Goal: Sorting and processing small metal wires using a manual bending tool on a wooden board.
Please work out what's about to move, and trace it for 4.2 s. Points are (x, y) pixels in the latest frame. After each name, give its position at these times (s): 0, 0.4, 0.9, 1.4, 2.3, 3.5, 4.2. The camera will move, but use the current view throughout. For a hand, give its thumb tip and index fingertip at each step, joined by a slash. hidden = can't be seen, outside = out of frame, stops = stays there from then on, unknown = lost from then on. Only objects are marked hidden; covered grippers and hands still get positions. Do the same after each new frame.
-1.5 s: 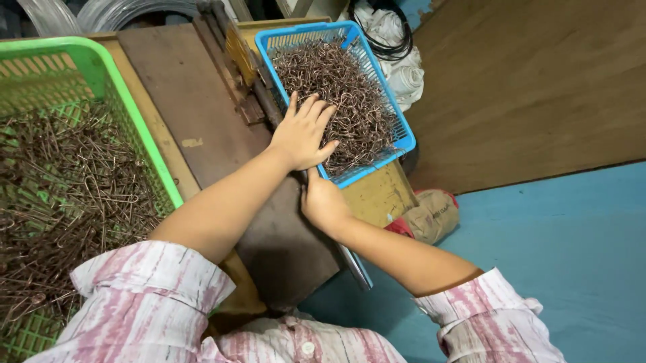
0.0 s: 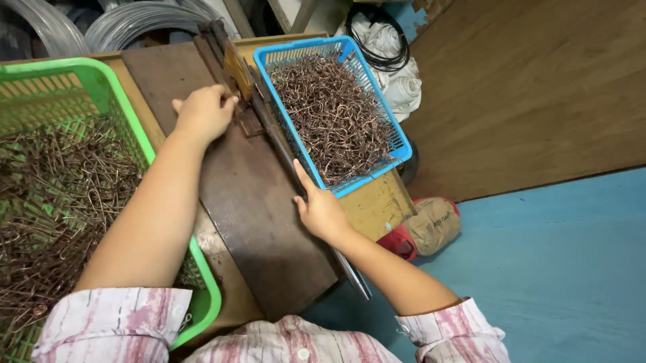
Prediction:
small copper wire hook: (240, 103) (237, 100) (237, 101) (239, 100) (239, 98) (252, 124) (201, 161)
left hand: (232, 101)/(227, 102) (231, 92)/(224, 92) (230, 92)/(224, 94) (229, 92)/(224, 94) (232, 96)/(231, 93) (236, 148)/(237, 140) (190, 182)/(181, 186)

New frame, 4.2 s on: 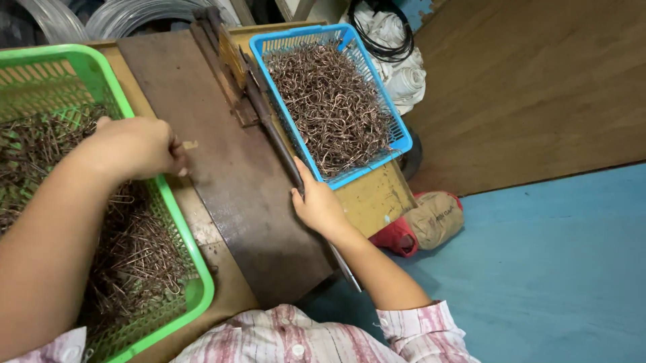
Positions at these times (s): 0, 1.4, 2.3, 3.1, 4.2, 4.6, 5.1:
tangled bunch of copper wires: hidden hidden hidden (105, 221) (90, 212) (76, 199) (78, 209)
left hand: (177, 172)/(169, 177) (99, 177)/(34, 159) (151, 211)/(93, 189) (133, 249)/(103, 199) (87, 234)/(78, 217) (60, 222)/(39, 190) (53, 204)/(39, 165)
right hand: (297, 193)/(299, 159) (286, 185)/(290, 145) (285, 181)/(287, 143) (291, 182)/(295, 150) (291, 185)/(299, 158) stops

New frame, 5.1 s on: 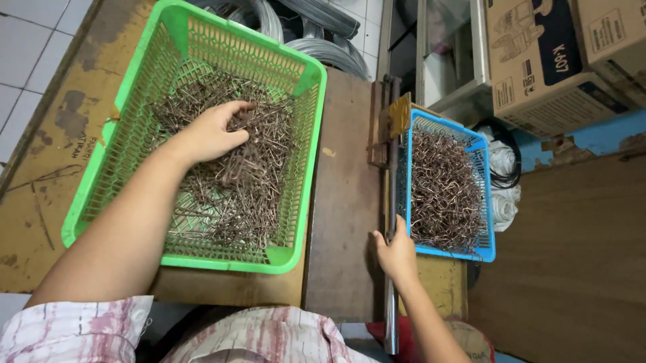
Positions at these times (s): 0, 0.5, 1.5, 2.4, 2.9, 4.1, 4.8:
small copper wire hook: hidden hidden hidden hidden (288, 137) (366, 134) (372, 133)
tangled bunch of copper wires: (248, 151) (263, 125) hidden hidden hidden hidden hidden
left hand: (243, 139)/(251, 111) (252, 114)/(252, 81) (281, 155)/(291, 144) (276, 125)/(279, 113) (281, 152)/(292, 135) (342, 135)/(349, 132) (355, 132)/(364, 130)
right hand: (377, 235)/(393, 219) (377, 233)/(392, 218) (377, 232)/(391, 217) (377, 232)/(391, 217) (377, 232)/(391, 218) (385, 244)/(403, 208) (389, 243)/(405, 206)

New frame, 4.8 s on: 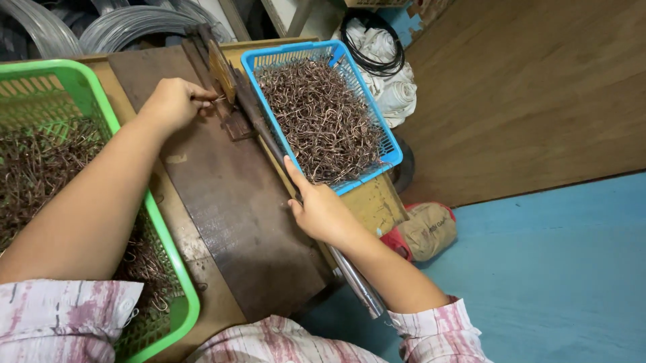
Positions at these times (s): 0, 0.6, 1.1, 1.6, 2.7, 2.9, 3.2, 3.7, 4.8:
left hand: (208, 105)/(215, 97) (211, 103)/(220, 94) (212, 103)/(220, 94) (278, 118)/(285, 94) (338, 171)/(339, 139) (337, 175)/(339, 142) (335, 174)/(337, 140) (333, 171)/(334, 138) (219, 91)/(218, 98)
right hand: (293, 206)/(288, 160) (289, 208)/(283, 162) (288, 208)/(282, 163) (288, 201)/(298, 165) (291, 200)/(301, 210) (293, 206)/(303, 215) (294, 204)/(302, 213) (292, 203)/(302, 212) (289, 203)/(291, 164)

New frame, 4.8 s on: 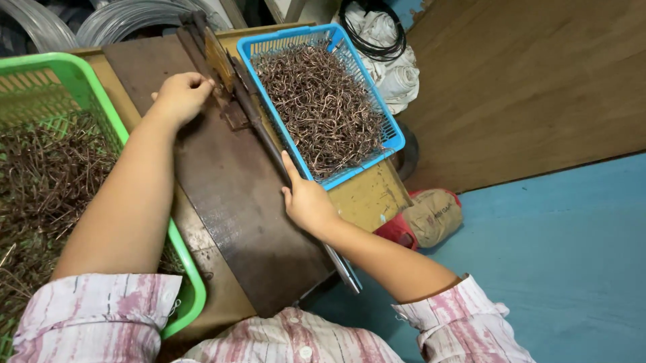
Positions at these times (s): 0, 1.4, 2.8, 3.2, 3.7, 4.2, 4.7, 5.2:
small copper wire hook: (216, 89) (234, 121) hidden hidden hidden hidden hidden hidden
left hand: (210, 81)/(210, 89) (225, 135)/(229, 132) (167, 186)/(106, 128) (64, 190)/(10, 160) (116, 208)/(45, 171) (30, 191)/(24, 181) (31, 202)/(30, 183) (45, 187)/(53, 174)

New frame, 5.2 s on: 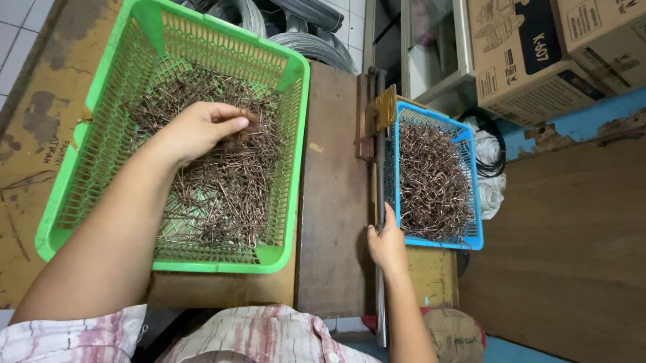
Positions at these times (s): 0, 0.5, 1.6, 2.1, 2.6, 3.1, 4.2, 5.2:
steel lever handle of bending tool: (381, 202) (382, 201) (395, 211) (399, 213) (396, 207) (393, 205) (387, 205) (385, 205)
small copper wire hook: (247, 119) (247, 119) (357, 133) (362, 132) (364, 132) (365, 129) (373, 131) (373, 131)
left hand: (245, 124)/(252, 119) (244, 135)/(247, 111) (336, 134)/(337, 130) (347, 133)/(352, 129) (352, 131)/(361, 127) (354, 129)/(362, 125) (365, 123)/(370, 96) (433, 231)/(447, 202)
right hand: (369, 226)/(382, 202) (371, 227)/(383, 203) (386, 239)/(401, 199) (388, 241)/(402, 203) (384, 242)/(399, 202) (382, 242)/(396, 202) (378, 240)/(399, 211) (372, 237)/(373, 250)

